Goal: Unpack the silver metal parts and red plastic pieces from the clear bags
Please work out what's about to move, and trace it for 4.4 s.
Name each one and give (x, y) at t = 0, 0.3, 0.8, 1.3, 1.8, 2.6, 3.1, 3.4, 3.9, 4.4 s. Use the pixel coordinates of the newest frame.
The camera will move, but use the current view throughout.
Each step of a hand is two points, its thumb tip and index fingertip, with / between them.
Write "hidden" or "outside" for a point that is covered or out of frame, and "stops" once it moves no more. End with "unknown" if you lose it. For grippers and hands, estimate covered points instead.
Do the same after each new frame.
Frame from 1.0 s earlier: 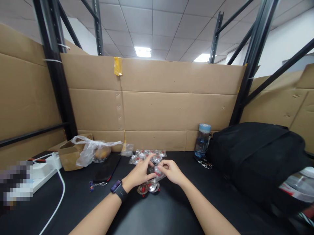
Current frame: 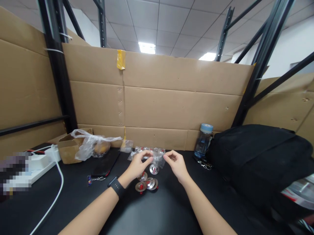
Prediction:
clear plastic bag: (157, 158) (159, 156) (130, 145) (127, 145) (125, 147) (125, 147) hidden hidden hidden hidden
clear plastic bag: hidden hidden (156, 156) (162, 158) (155, 160) (155, 156) (132, 140) (127, 146) stops
silver metal disc with red piece: hidden hidden (156, 157) (162, 159) (156, 161) (148, 176) stops
clear bag with metal disc and red piece: hidden hidden hidden hidden hidden hidden (156, 152) (156, 152) (156, 152) (156, 164)
left hand: (153, 158)/(153, 156) (156, 171)/(156, 156) (125, 151)/(130, 148) (126, 155)/(131, 147) (155, 160)/(155, 152) (151, 162)/(150, 152) (129, 149)/(135, 145) (125, 154)/(129, 146) (134, 156)/(137, 154) (150, 154)/(152, 152)
right hand: (164, 156)/(165, 158) (165, 154)/(167, 157) (161, 160)/(157, 153) (168, 163)/(165, 155) (160, 157)/(158, 154) (162, 156)/(163, 149) (160, 157)/(161, 151) (160, 160)/(159, 155) (161, 163)/(159, 158) (158, 158)/(157, 159)

